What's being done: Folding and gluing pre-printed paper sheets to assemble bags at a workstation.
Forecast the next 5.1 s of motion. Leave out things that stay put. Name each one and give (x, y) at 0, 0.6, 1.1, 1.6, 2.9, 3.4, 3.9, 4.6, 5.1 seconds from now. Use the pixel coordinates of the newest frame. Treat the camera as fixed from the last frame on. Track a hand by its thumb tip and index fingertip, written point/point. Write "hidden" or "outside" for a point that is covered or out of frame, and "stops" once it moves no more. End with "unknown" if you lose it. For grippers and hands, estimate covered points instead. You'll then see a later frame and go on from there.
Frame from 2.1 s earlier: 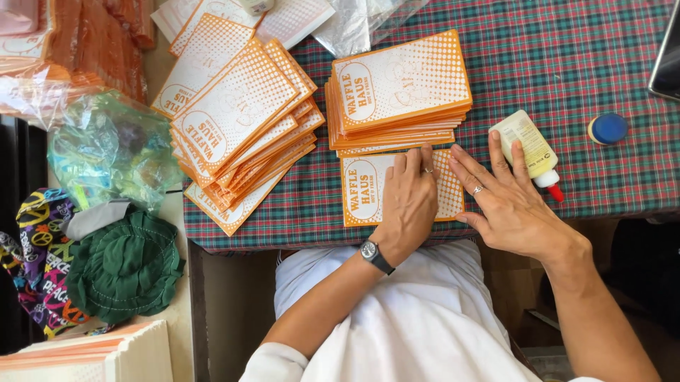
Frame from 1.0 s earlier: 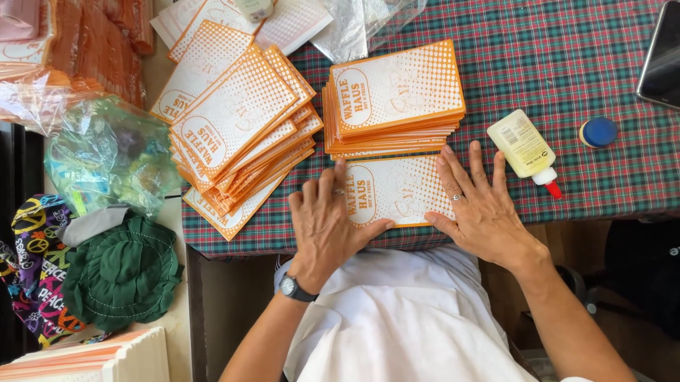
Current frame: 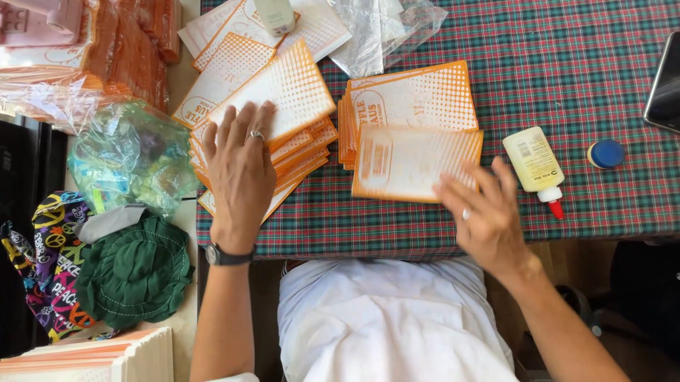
glue bottle with red tip: (534, 164) (534, 164) (534, 164) (534, 164) (537, 158) (550, 172) (518, 172) (533, 224) (526, 224)
orange and white Waffle Haus paper bag: (268, 104) (241, 101) stops
orange and white Waffle Haus paper bag: (416, 164) (413, 189) (416, 196) (411, 198) (407, 201) (407, 195) stops
left hand: (261, 140)/(268, 107) (397, 188)/(395, 184) (463, 261)/(451, 244) (430, 206)/(451, 186) (454, 245)/(450, 179) (450, 229)/(445, 166) (451, 241)/(442, 169) (450, 253)/(443, 174) (444, 233)/(437, 176)
right hand: (451, 199)/(434, 191) (506, 213)/(481, 194) (477, 190)/(439, 175) (468, 231)/(465, 215) (526, 186)/(561, 145) (537, 186)/(563, 165) (505, 178)/(531, 172) (525, 237)/(542, 219) (518, 234)/(540, 223)

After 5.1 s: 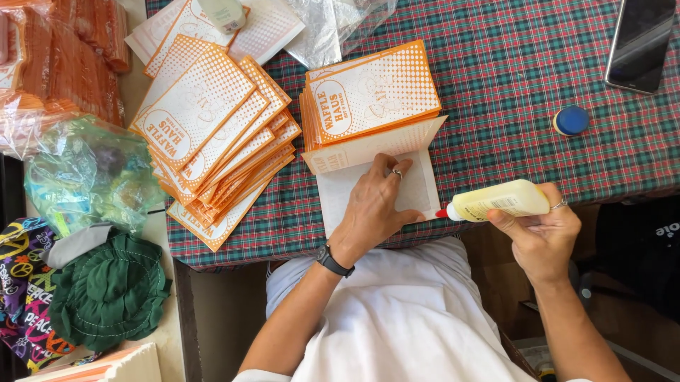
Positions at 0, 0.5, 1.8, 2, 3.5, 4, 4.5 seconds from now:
glue bottle with red tip: (497, 202) (408, 222) (484, 137) stops
orange and white Waffle Haus paper bag: (376, 185) (373, 169) (383, 190) (383, 190) (378, 193) stops
left hand: (420, 219)/(408, 162) (394, 186)/(405, 175) (401, 270)/(400, 269) (363, 255)/(357, 248) (348, 233)/(354, 229) (347, 232)/(353, 228) (396, 195)/(392, 188)
right hand: (492, 212)/(512, 199) (393, 232)/(410, 212) (504, 138)/(504, 129) (487, 160)/(483, 152) (433, 215)/(429, 217) (430, 213)/(424, 183) (437, 216)/(421, 162)

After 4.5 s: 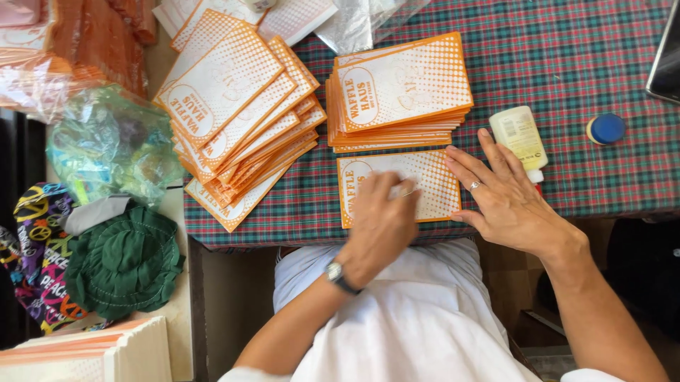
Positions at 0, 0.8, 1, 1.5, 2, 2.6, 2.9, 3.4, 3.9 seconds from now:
orange and white Waffle Haus paper bag: (399, 189) (398, 190) (398, 190) (400, 189) (298, 119) (254, 97) stops
orange and white Waffle Haus paper bag: (404, 83) (404, 83) (404, 83) (404, 83) (401, 116) (398, 185) (400, 180) stops
left hand: (418, 190)/(414, 182) (390, 214)/(342, 157) (393, 224)/(342, 157) (414, 260)/(389, 172) (233, 140)/(257, 105) (381, 205)/(376, 187) (382, 174)/(379, 168) (442, 216)/(441, 209) (442, 198)/(430, 147)
right hand: (456, 215)/(445, 158) (455, 218)/(448, 156) (454, 218)/(448, 157) (453, 207)/(442, 165) (445, 139)/(428, 129) (495, 213)/(465, 178) (480, 191)/(450, 191) (467, 182)/(435, 169) (528, 142)/(533, 123)

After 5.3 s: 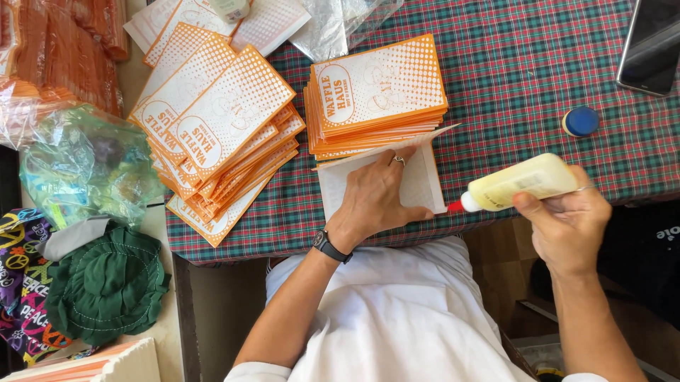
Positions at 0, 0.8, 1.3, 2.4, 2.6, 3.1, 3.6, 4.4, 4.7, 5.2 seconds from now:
glue bottle with red tip: (518, 184) (412, 211) (494, 159) (507, 151) stops
orange and white Waffle Haus paper bag: (380, 183) (378, 173) (382, 184) (380, 186) (380, 186) (381, 187) (381, 187) (381, 188) (379, 188) (235, 107)
orange and white Waffle Haus paper bag: (380, 84) (380, 84) (380, 84) (380, 84) (380, 84) (380, 84) (380, 84) (380, 84) (380, 84) (382, 128)
left hand: (429, 218)/(415, 146) (415, 171)/(395, 183) (414, 192)/(410, 177) (354, 226)/(357, 220) (353, 225)/(358, 219) (350, 225)/(353, 217) (424, 198)/(423, 162) (392, 229)/(332, 154) (424, 254)/(383, 171) (193, 157)/(205, 102)
right hand: (518, 196)/(538, 176) (412, 224)/(430, 209) (506, 167)/(513, 130) (436, 212)/(432, 213) (437, 209)/(434, 208) (441, 213)/(428, 152) (436, 211)/(427, 156) (453, 217)/(428, 152) (453, 149)/(440, 132) (431, 148)/(409, 139)

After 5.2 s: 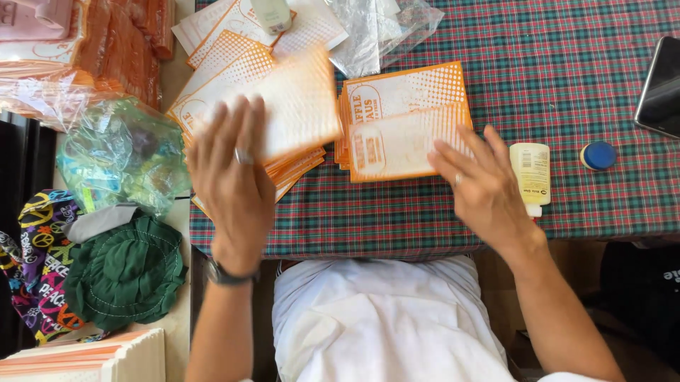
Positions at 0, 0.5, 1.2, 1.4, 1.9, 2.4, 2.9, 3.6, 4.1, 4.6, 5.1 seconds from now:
glue bottle with red tip: (531, 177) (531, 177) (531, 177) (531, 177) (531, 177) (531, 177) (537, 176) (512, 179) (516, 192) (541, 217) (511, 222)
orange and white Waffle Haus paper bag: (411, 142) (416, 200) (415, 195) (414, 196) (411, 196) (414, 197) (399, 200) (398, 193) stops
left hand: (237, 152)/(256, 103) (397, 220)/(391, 202) (449, 261)/(438, 237) (445, 211)/(437, 210) (433, 188)/(433, 192) (463, 229)/(441, 187) (443, 233)/(428, 191) (443, 239)/(437, 158) (439, 252)/(433, 159) (437, 229)/(433, 161) (417, 235)/(427, 171)
right hand: (454, 166)/(434, 155) (486, 216)/(468, 192) (470, 193)/(431, 186) (483, 189)/(445, 170) (472, 232)/(468, 225) (471, 217)/(468, 204) (522, 184)/(565, 150) (490, 191)/(517, 174) (495, 204)/(519, 188) (524, 231)/(549, 213) (495, 234)/(519, 220)

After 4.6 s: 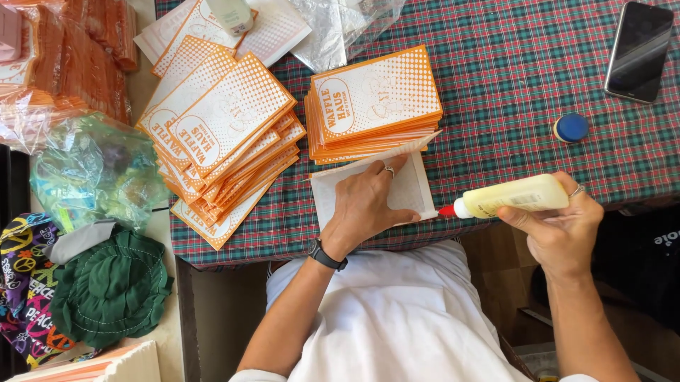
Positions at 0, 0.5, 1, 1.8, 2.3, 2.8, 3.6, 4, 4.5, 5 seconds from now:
glue bottle with red tip: (511, 197) (484, 205) (383, 223) (494, 158) (484, 154) stops
left hand: (417, 218)/(406, 151) (398, 225)/(402, 161) (390, 183)/(399, 171) (412, 273)/(394, 277) (346, 235)/(352, 230) (343, 235)/(349, 229) (343, 236)/(346, 230) (363, 229)/(341, 236) (377, 185)/(367, 163) (390, 232)/(329, 169)
right hand: (500, 212)/(523, 192) (473, 218)/(496, 202) (376, 235)/(388, 213) (501, 141)/(513, 118) (432, 214)/(422, 217) (427, 214)/(421, 217) (426, 217)/(415, 188) (432, 218)/(414, 159) (427, 219)/(412, 160) (443, 223)/(414, 161)

